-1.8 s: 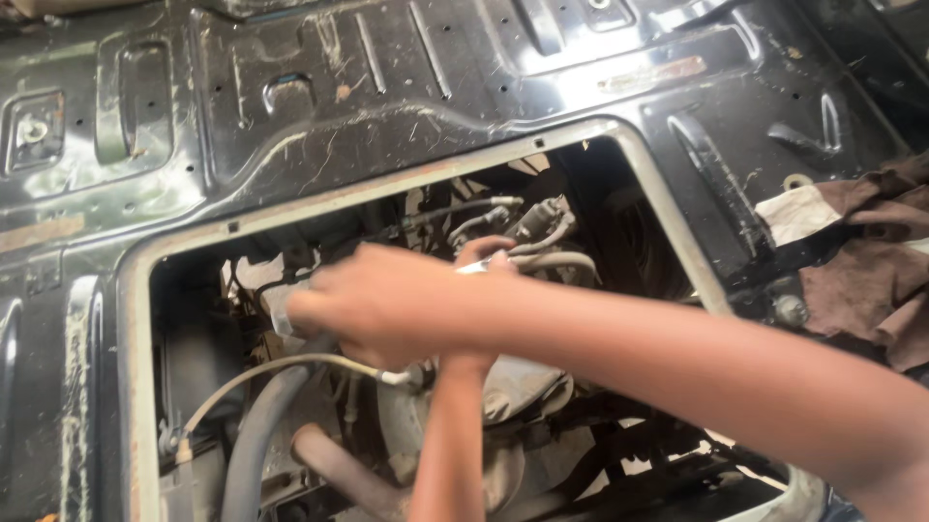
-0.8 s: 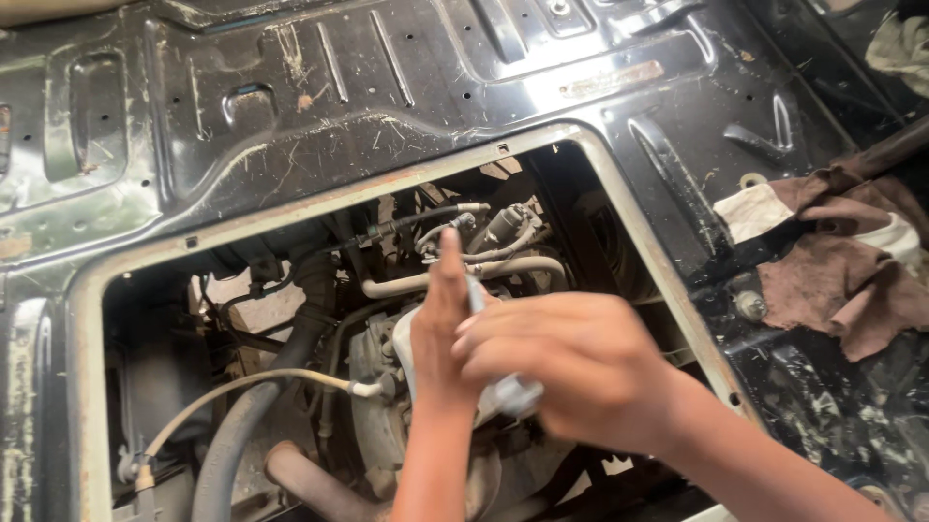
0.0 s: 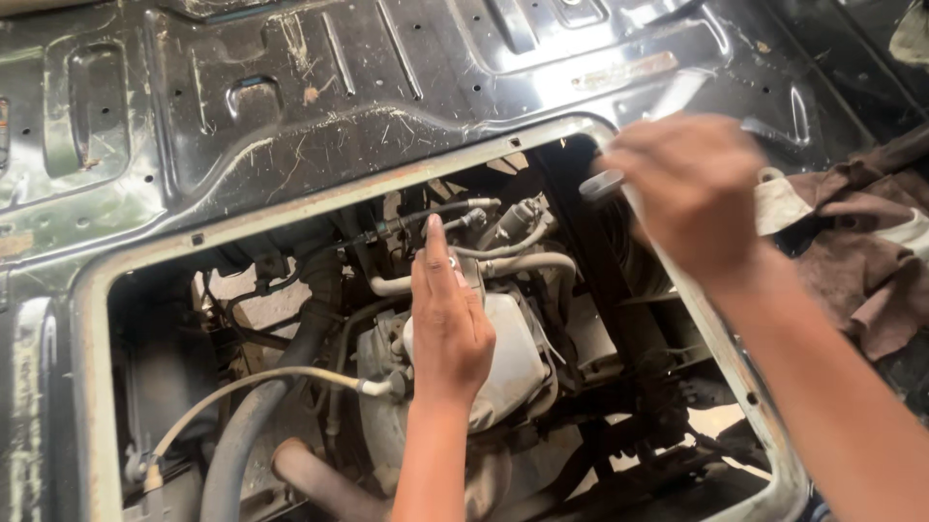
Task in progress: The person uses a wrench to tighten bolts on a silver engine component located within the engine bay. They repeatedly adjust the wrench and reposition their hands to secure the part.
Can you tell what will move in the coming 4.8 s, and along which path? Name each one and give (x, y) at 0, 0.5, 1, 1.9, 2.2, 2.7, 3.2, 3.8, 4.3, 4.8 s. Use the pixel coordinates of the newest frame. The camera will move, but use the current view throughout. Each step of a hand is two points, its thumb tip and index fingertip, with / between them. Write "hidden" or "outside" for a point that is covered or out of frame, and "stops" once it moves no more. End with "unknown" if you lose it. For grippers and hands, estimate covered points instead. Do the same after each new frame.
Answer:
silver ring wrench: (646, 142) (717, 146) stops
black socket bit: hidden (455, 274) (468, 283) (467, 291) (469, 288) (462, 290) (461, 292) hidden hidden hidden
left hand: (459, 289)/(434, 219) (468, 275)/(463, 258) (484, 284)/(468, 277) (488, 292)/(468, 289) (477, 298)/(467, 280) (490, 299)/(459, 292) (482, 304)/(469, 284) (489, 310)/(482, 288) (479, 302)/(458, 296) (480, 298)/(455, 297)
right hand: (608, 159)/(611, 167) (708, 183)/(693, 177) (717, 181)/(694, 170) (477, 296)/(489, 280) (485, 289)/(472, 271) (484, 293)/(469, 276) (470, 312)/(469, 297) (491, 304)/(468, 284) (475, 307)/(466, 289) (476, 304)/(460, 285)

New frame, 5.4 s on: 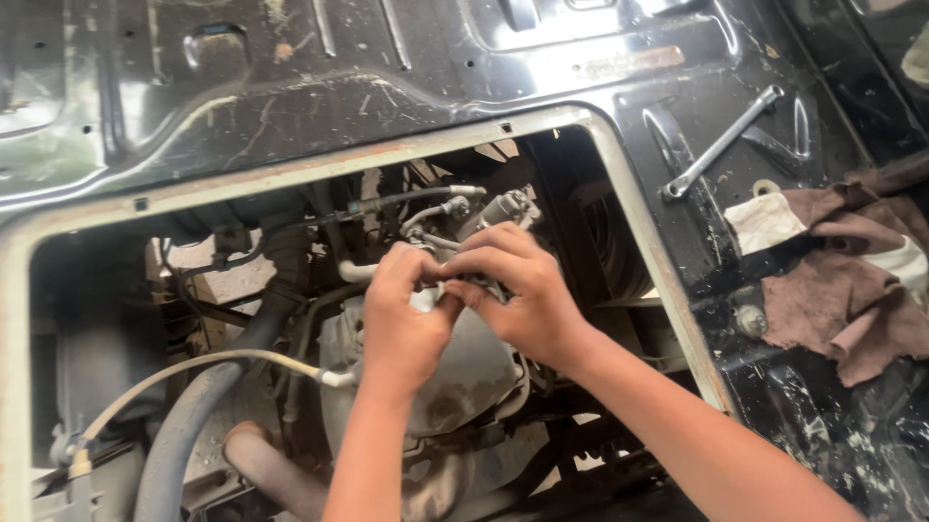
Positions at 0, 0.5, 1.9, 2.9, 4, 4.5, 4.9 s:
black socket bit: hidden hidden (442, 283) (431, 284) (583, 200) (586, 205) (583, 211)
left hand: (460, 287)/(438, 278) (460, 285)/(439, 281) (460, 295)/(442, 284) (452, 295)/(446, 274) (315, 254)/(302, 243) (106, 374)/(84, 368) unknown
right hand: (451, 288)/(445, 265) (450, 295)/(444, 277) (455, 295)/(440, 267) (457, 283)/(432, 260) (596, 193)/(582, 170) (593, 191)/(566, 183) (580, 202)/(555, 192)

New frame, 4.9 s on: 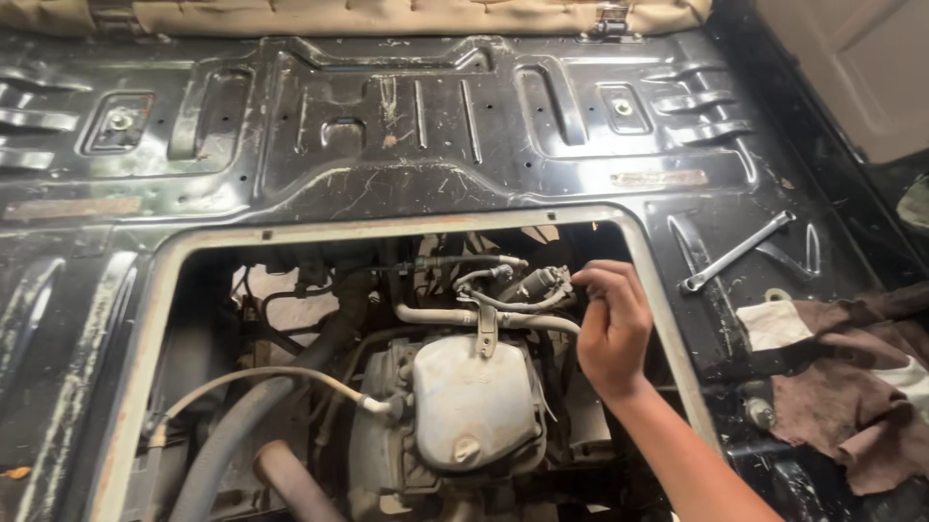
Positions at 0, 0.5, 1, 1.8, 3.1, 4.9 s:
black socket bit: (605, 297) (602, 303) (578, 354) (399, 333) (375, 351) (416, 375)
right hand: (602, 289)/(581, 277) (607, 305)/(594, 287) (587, 343)/(626, 311) (445, 350)/(435, 337) (565, 324)/(554, 316) outside

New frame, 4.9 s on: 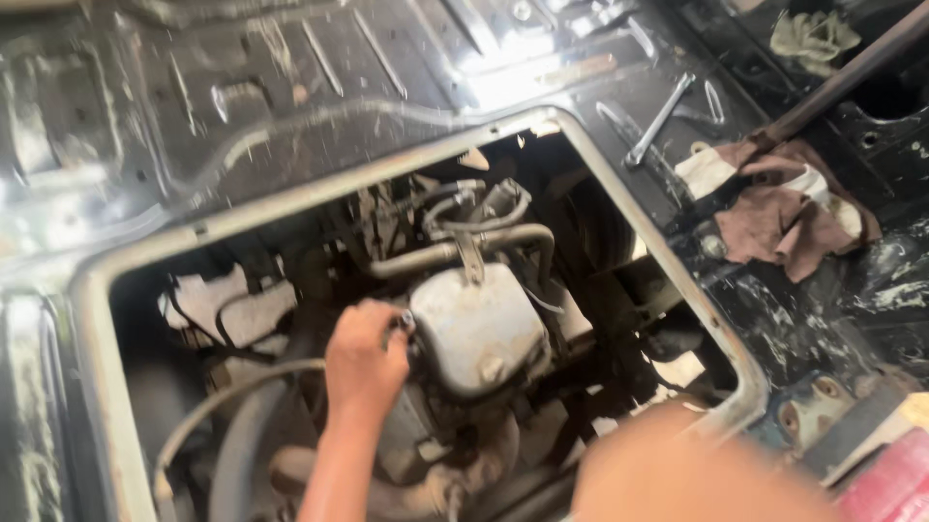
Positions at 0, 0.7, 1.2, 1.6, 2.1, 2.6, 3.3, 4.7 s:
silver ring wrench: (660, 120) (672, 126) (469, 316) (469, 316) (466, 308) (479, 299) (479, 295) (464, 276)
left hand: (402, 328)/(399, 319) (410, 325)/(403, 316) (406, 318)/(402, 305) (406, 322)/(404, 309) (412, 303)/(402, 314) (404, 309)/(403, 315) (408, 308)/(407, 324) (415, 313)/(406, 326)
right hand: outside (654, 117)/(652, 129) (481, 312)/(525, 346) (478, 312)/(518, 340) (481, 304)/(518, 313) (516, 235)/(534, 252) (514, 228)/(538, 250) (481, 188)/(502, 206)

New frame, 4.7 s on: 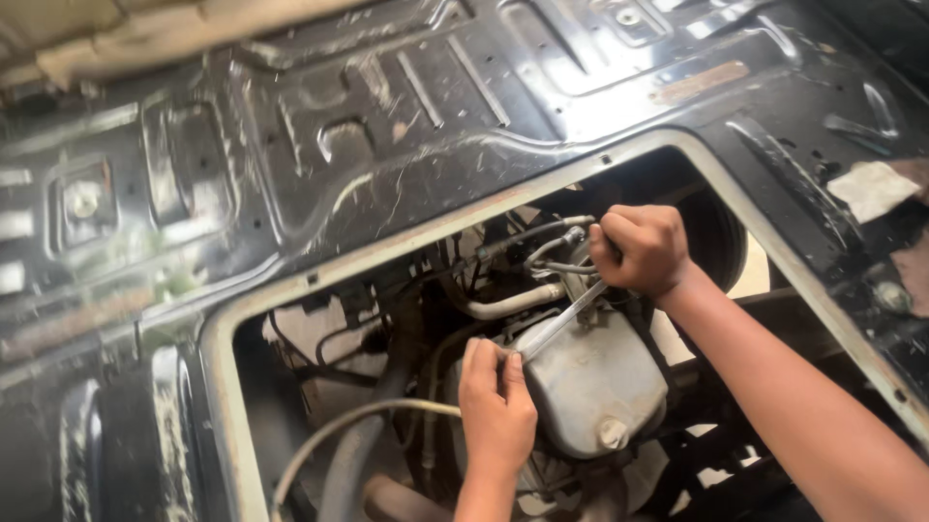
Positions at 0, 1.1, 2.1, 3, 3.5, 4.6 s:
silver ring wrench: (568, 315) (563, 319) (587, 357) (539, 466) (543, 463) (543, 455)
left hand: (515, 354)/(506, 368) (511, 356)/(505, 368) (498, 365)/(503, 346) (497, 370)/(506, 352) (497, 359)/(498, 356) (506, 352)/(511, 348)
right hand: (589, 220)/(614, 240) (589, 294)/(599, 274) (654, 379)/(659, 359) (548, 519)/outside (549, 509)/outside (547, 511)/outside

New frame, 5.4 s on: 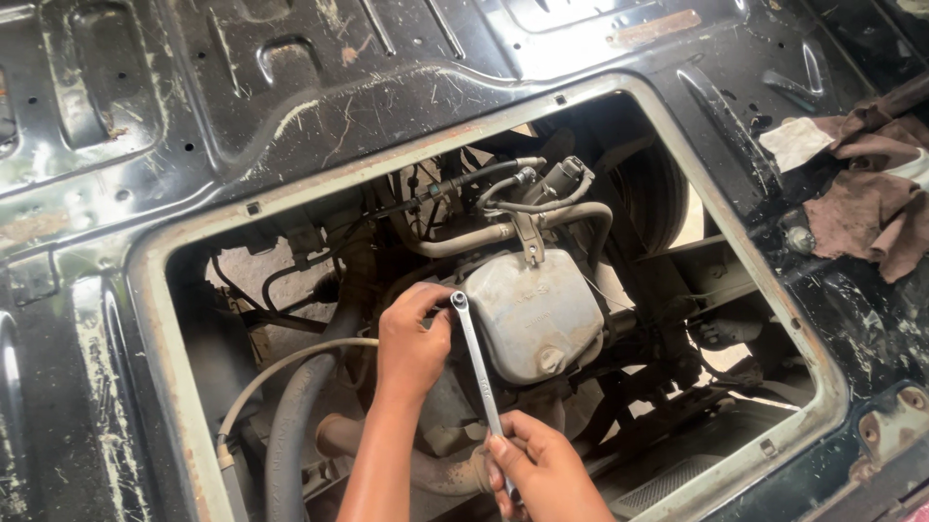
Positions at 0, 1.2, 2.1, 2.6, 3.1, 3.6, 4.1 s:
silver ring wrench: (485, 389) (487, 381) (496, 367) (496, 368) (515, 357) (517, 352) (526, 352)
left hand: (448, 310)/(453, 294) (445, 312)/(451, 296) (450, 309)/(454, 293) (457, 296)/(453, 299) (465, 288)/(458, 304) stops
right hand: (489, 439)/(485, 454) (496, 401)/(487, 425) (510, 389)/(502, 415) (508, 390)/(502, 416) (529, 388)/(553, 388) (540, 391)/(558, 393) (537, 395)/(574, 391)

